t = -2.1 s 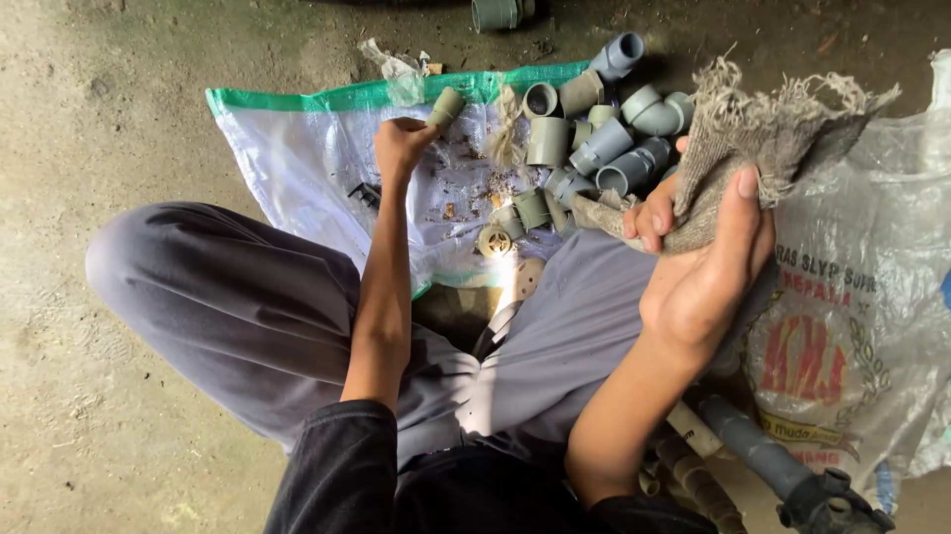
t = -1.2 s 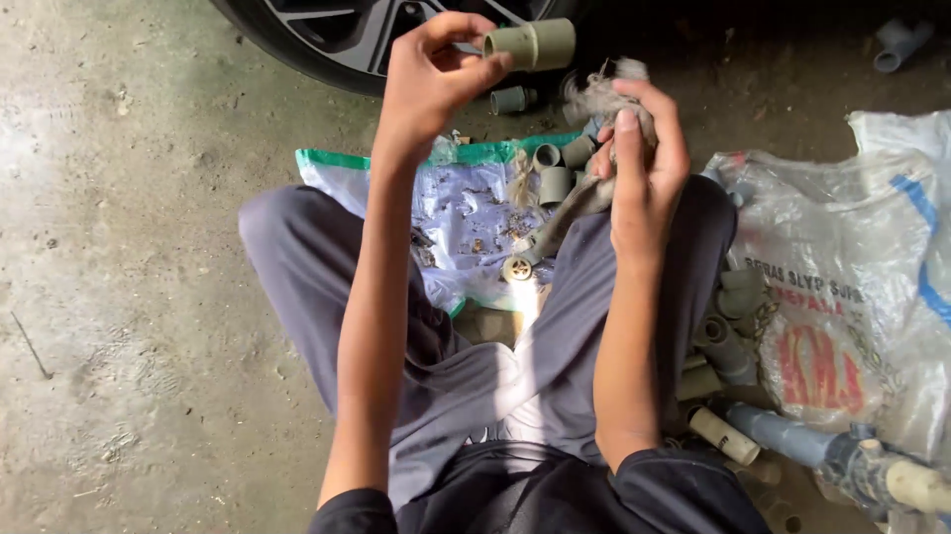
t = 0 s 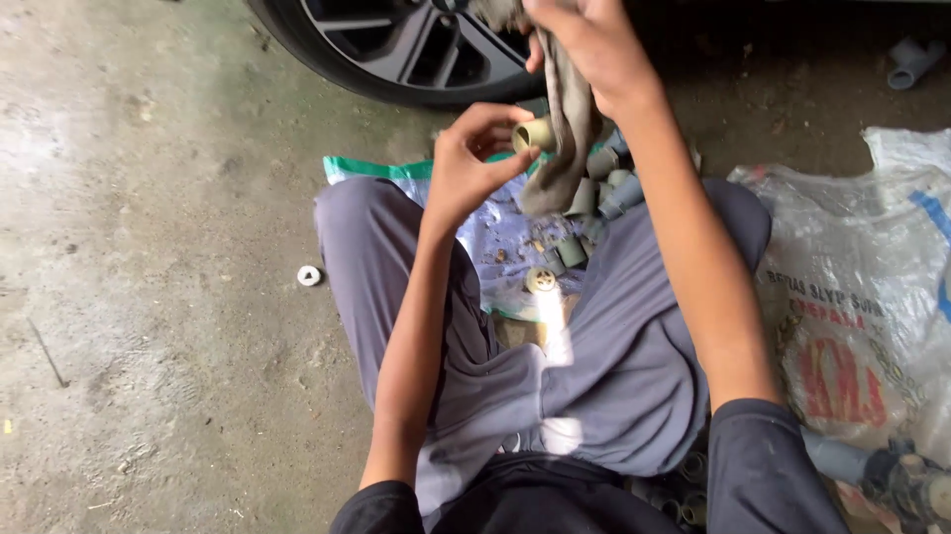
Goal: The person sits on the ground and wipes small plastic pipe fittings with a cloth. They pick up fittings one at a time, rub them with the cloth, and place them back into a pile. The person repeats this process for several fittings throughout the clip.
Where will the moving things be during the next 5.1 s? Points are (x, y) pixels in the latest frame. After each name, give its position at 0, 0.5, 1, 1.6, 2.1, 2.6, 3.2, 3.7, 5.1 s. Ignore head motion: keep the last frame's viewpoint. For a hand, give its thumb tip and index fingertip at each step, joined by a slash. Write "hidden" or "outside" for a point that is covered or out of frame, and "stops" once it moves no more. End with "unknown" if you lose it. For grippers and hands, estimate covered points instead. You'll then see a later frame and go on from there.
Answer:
olive-green plastic pipe coupling: (538, 135) (525, 134) (564, 141) (621, 139) (602, 133) (571, 155) (586, 164) (594, 170) (593, 172)
frayed gray-brown cloth: (562, 111) (548, 149) (566, 186) (618, 184) (599, 180) (607, 168) (604, 186) (595, 205) (610, 190)
left hand: (538, 150)/(525, 120) (513, 140)/(513, 114) (536, 165)/(531, 122) (528, 141)/(539, 106) (582, 187)/(574, 103) (536, 132)/(552, 132) (569, 162)/(574, 161) (583, 185)/(585, 153) (580, 185)/(572, 153)
right hand: outside/(538, 13) (587, 142)/(564, 73) (616, 108)/(598, 100) (671, 117)/(659, 105) (645, 109)/(640, 94) (596, 140)/(629, 94) (616, 152)/(635, 112) (648, 137)/(639, 113) (646, 138)/(637, 116)

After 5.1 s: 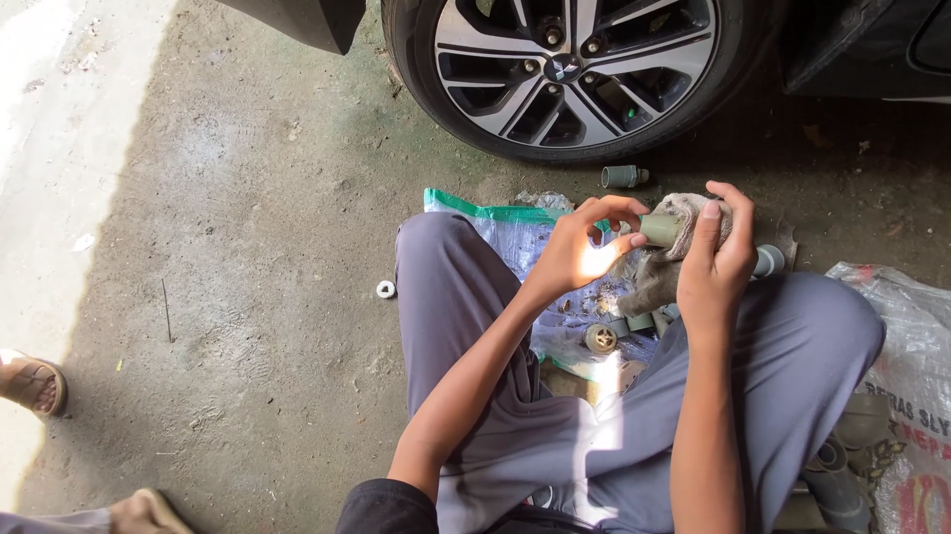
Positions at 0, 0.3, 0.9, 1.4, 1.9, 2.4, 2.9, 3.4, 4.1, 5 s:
olive-green plastic pipe coupling: (661, 230) (664, 230) (651, 224) (641, 225) (640, 225) (642, 224) (641, 218) (626, 204) (591, 199) (619, 196)
frayed gray-brown cloth: (676, 249) (666, 257) (654, 251) (649, 250) (648, 252) (649, 251) (659, 240) (630, 235) (607, 223) (628, 227)
left hand: (647, 240)/(643, 210) (648, 243)/(649, 205) (634, 236)/(644, 204) (631, 235)/(641, 205) (630, 235)/(642, 208) (634, 236)/(646, 214) (619, 229)/(637, 195) (608, 219)/(623, 189) (573, 196)/(584, 192) (559, 200)/(558, 150)
right hand: (717, 205)/(712, 184) (721, 206)/(707, 192) (703, 203)/(696, 187) (695, 205)/(685, 187) (697, 202)/(686, 186) (698, 201)/(686, 187) (699, 196)/(682, 182) (678, 177)/(662, 167) (637, 170)/(624, 160) (671, 166)/(654, 158)

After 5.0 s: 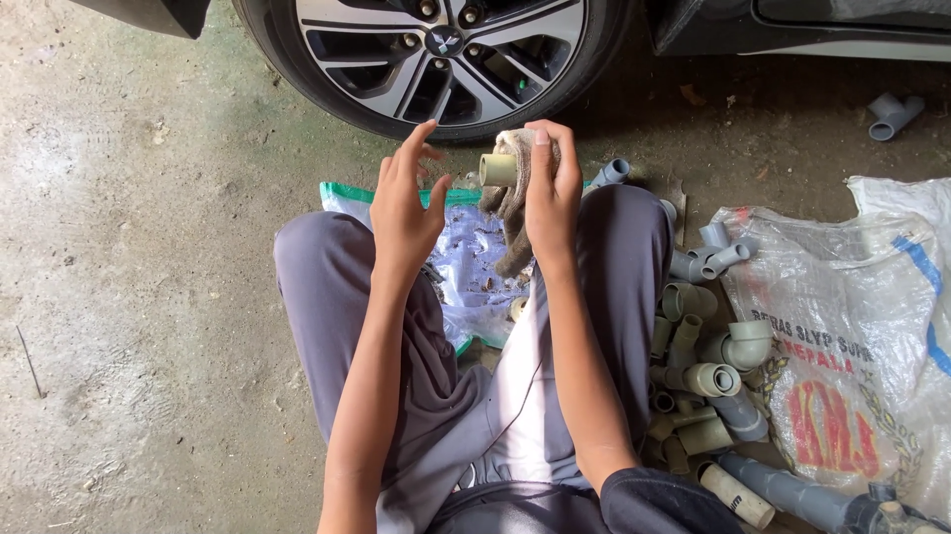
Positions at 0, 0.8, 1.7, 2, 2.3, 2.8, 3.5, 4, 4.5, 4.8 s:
olive-green plastic pipe coupling: (501, 169) (489, 176) (483, 176) (485, 171) (480, 177) (490, 170) (483, 191) (498, 201) (508, 225) (491, 203)
frayed gray-brown cloth: (514, 200) (506, 202) (500, 201) (498, 199) (495, 199) (527, 181) (490, 185) (548, 175) (519, 159) (514, 153)
left hand: (445, 180)/(431, 126) (456, 168)/(465, 162) (470, 183)/(464, 159) (475, 190)/(466, 144) (463, 190)/(468, 166) (460, 180)/(454, 158) (484, 202)/(484, 178) (491, 212)/(484, 191) (483, 220)/(486, 199) (469, 197)/(465, 185)
right hand: (544, 133)/(529, 126) (528, 137)/(514, 130) (521, 139)/(507, 131) (527, 138)/(511, 129) (522, 142)/(504, 135) (570, 133)/(557, 121) (504, 161)/(493, 127) (588, 140)/(573, 112) (537, 155)/(547, 122) (536, 165)/(558, 129)

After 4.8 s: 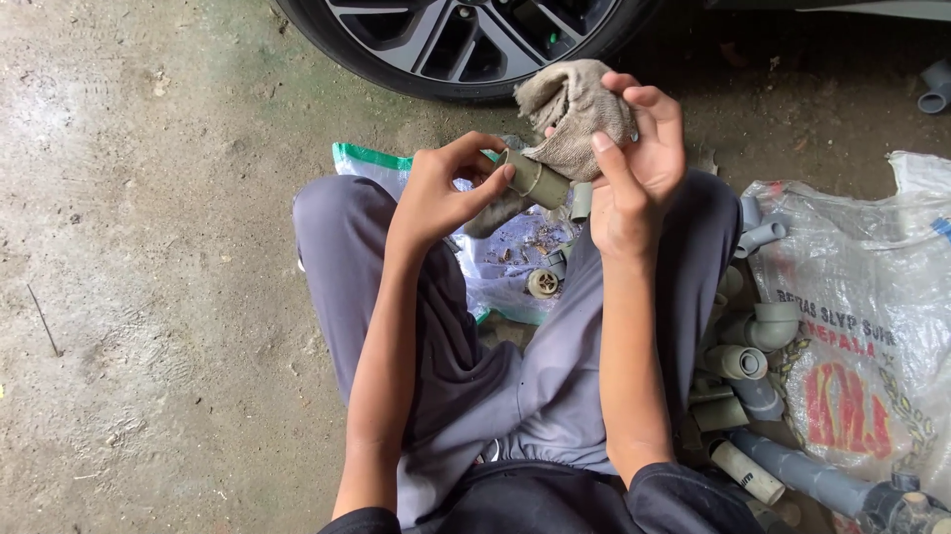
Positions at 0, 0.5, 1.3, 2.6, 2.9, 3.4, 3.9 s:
olive-green plastic pipe coupling: (533, 179) (483, 122) (463, 107) (573, 322) (557, 369) (587, 261) (547, 167)
frayed gray-brown cloth: (572, 126) (541, 138) (506, 124) (601, 342) (589, 378) (643, 293) (563, 217)
left hand: (511, 172)/(505, 158) (482, 127)/(473, 116) (457, 123)/(447, 97) (588, 363)/(586, 300) (537, 423)/(527, 367) (573, 296)/(557, 234) (534, 175)/(549, 151)
right hand: (596, 141)/(627, 99) (628, 166)/(647, 119) (582, 148)/(598, 106) (622, 289)/(607, 263) (608, 336)/(612, 309) (701, 252)/(677, 213) (592, 142)/(576, 136)

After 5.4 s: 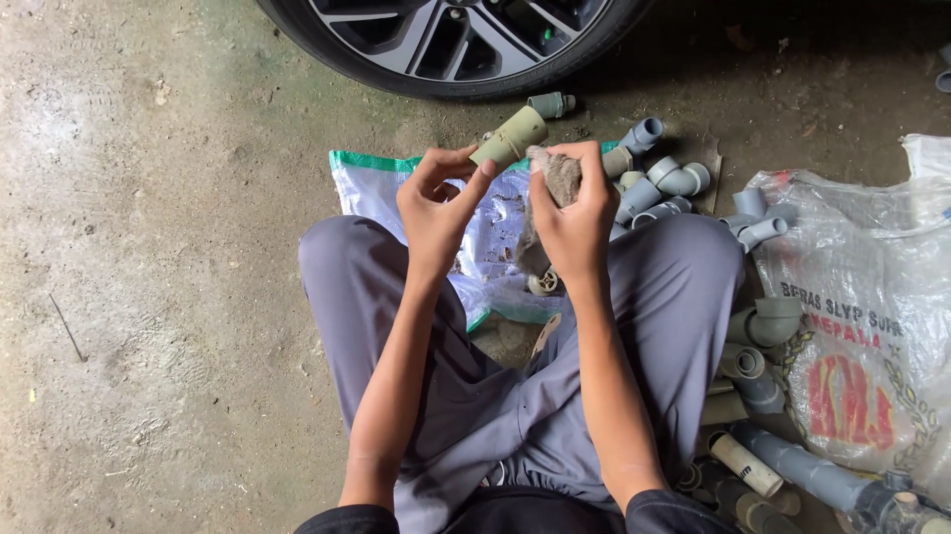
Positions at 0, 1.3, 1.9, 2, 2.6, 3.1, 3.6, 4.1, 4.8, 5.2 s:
olive-green plastic pipe coupling: (508, 141) (538, 153) (536, 155) (539, 163) (527, 148) (544, 188) (516, 151) (496, 142) (559, 182) (595, 206)
frayed gray-brown cloth: (550, 205) (577, 194) (575, 200) (589, 185) (604, 223) (586, 214) (553, 187) (541, 165) (608, 187) (712, 132)
left hand: (494, 163)/(476, 152) (523, 190)/(527, 187) (521, 192)/(526, 188) (529, 194)/(514, 180) (496, 155)/(485, 138) (537, 179)/(557, 159) (511, 150)/(515, 127) (488, 144)/(497, 127) (545, 177)/(554, 177) (570, 185)/(565, 183)
right hand: (541, 166)/(550, 154) (571, 164)/(574, 147) (575, 158)/(584, 145) (596, 150)/(601, 137) (567, 232)/(581, 184) (601, 169)/(605, 148) (614, 152)/(581, 116) (565, 192)/(595, 112) (649, 165)/(643, 136) (785, 123)/(679, 90)

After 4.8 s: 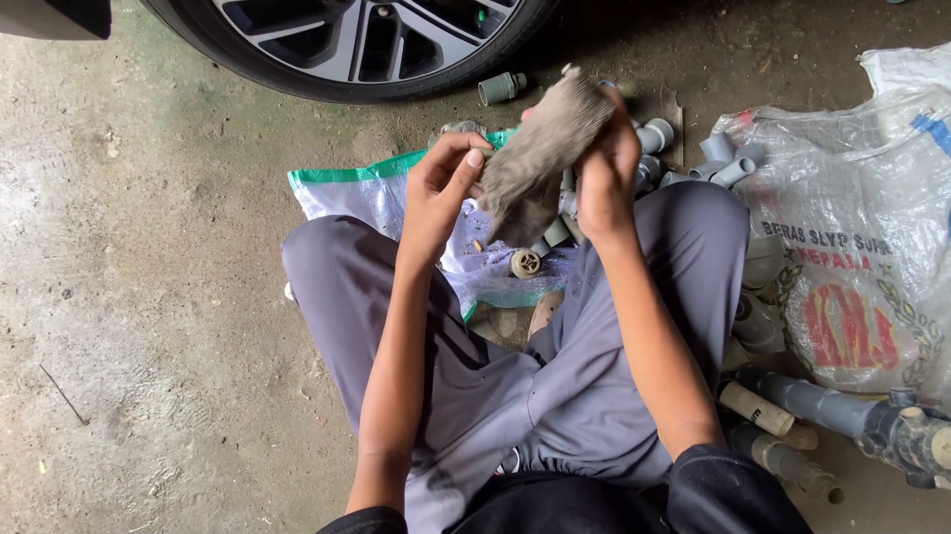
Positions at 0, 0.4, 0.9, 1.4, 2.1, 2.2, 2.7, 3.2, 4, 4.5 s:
olive-green plastic pipe coupling: (499, 159) (540, 176) hidden hidden hidden (439, 153) (399, 121) (443, 159) (417, 171) (434, 184)
frayed gray-brown cloth: (542, 153) (628, 77) (498, 202) (458, 181) (481, 159) (484, 157) (482, 118) (488, 146) (447, 179) (453, 205)
left hand: (479, 154)/(490, 153) (510, 158)/(506, 159) (417, 138)/(425, 125) (389, 152)/(395, 128) (439, 167)/(443, 141) (436, 160)/(440, 141) (369, 135)/(366, 118) (435, 165)/(433, 150) (406, 156)/(409, 146) (419, 170)/(423, 166)
right hand: (576, 123)/(567, 95) (678, 49)/(574, 38) (552, 313)/(501, 282) (533, 243)/(511, 251) (487, 123)/(505, 33) (503, 112)/(530, 18) (491, 134)/(517, 43) (499, 117)/(511, 54) (448, 209)/(424, 146) (458, 214)/(454, 174)

